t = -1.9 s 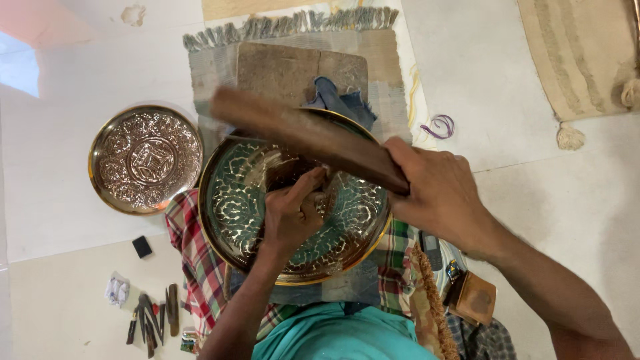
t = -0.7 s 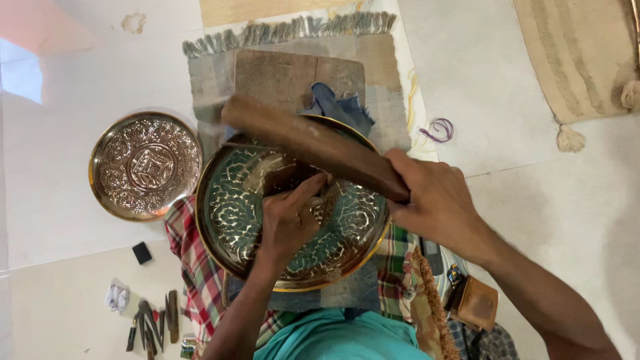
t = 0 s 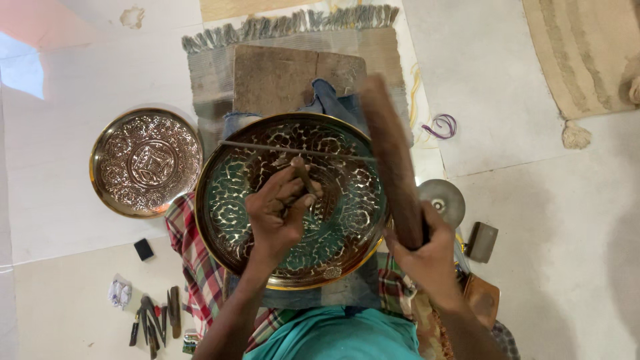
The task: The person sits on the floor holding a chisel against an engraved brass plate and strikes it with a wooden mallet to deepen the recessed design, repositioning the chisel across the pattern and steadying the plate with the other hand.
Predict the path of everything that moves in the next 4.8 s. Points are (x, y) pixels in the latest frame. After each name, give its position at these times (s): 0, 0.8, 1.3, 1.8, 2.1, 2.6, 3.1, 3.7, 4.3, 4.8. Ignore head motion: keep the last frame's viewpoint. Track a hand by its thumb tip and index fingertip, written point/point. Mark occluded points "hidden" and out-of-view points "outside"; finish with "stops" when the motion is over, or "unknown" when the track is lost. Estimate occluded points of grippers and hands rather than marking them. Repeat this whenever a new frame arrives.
wooden mallet: (394, 162) (334, 150) (308, 171) (323, 99) (311, 169) (314, 162) (322, 159) (361, 159) (317, 157) (304, 151)
small metal chisel: (305, 177) (325, 183) (325, 184) (325, 185) (326, 186) (327, 187) (329, 188) (327, 179) hidden hidden
left hand: (309, 190)/(305, 165) (310, 199)/(320, 178) (304, 199)/(317, 176) (305, 197)/(318, 180) (306, 202)/(318, 182) (308, 203)/(323, 177) (307, 205)/(324, 174) (306, 194)/(317, 173) stops
right hand: (386, 233)/(399, 213) (384, 217)/(389, 180) (384, 211)/(387, 165) (387, 205)/(391, 171) (392, 208)/(391, 166) (390, 208)/(393, 173) (393, 208)/(394, 171) (378, 227)/(385, 206) (406, 204)/(397, 162) (387, 201)/(386, 160)

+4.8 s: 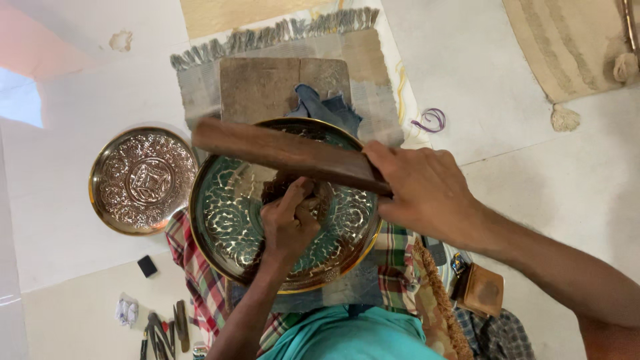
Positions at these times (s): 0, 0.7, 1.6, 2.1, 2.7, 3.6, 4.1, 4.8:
wooden mallet: (295, 156) (295, 159) (388, 128) (423, 239) (430, 254) (406, 187) (398, 116) (444, 134)
small metal chisel: hidden hidden (257, 198) (189, 239) (201, 235) (187, 239) (175, 287) (285, 199)
large engraved brass plate: (287, 204) (287, 204) (287, 204) (319, 203) (339, 196) (305, 194) stops
left hand: (298, 199)/(308, 173) (299, 199)/(310, 172) (267, 200)/(261, 190) (202, 238)/(191, 226) (211, 231)/(201, 222) (194, 230)/(187, 220) (186, 273)/(171, 269) (292, 214)/(291, 201)
right hand: (380, 198)/(375, 158) (381, 198)/(374, 156) (401, 195)/(411, 173) (404, 273)/(408, 256) (413, 248)/(408, 235) (377, 238)/(393, 228) (395, 173)/(404, 140) (407, 198)/(415, 179)

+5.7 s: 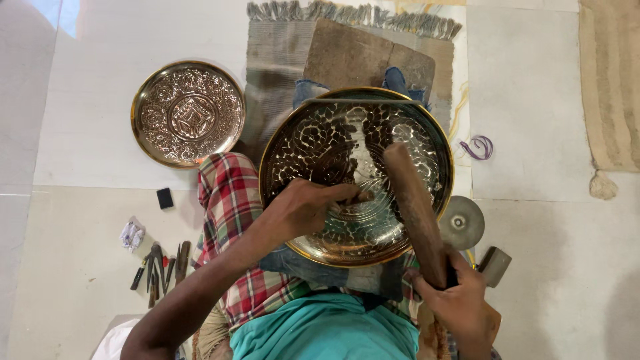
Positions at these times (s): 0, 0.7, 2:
wooden mallet: (416, 216) (373, 185) (391, 186)
right hand: (413, 273)/(433, 255) (405, 242)/(413, 221) (396, 249)/(408, 234)

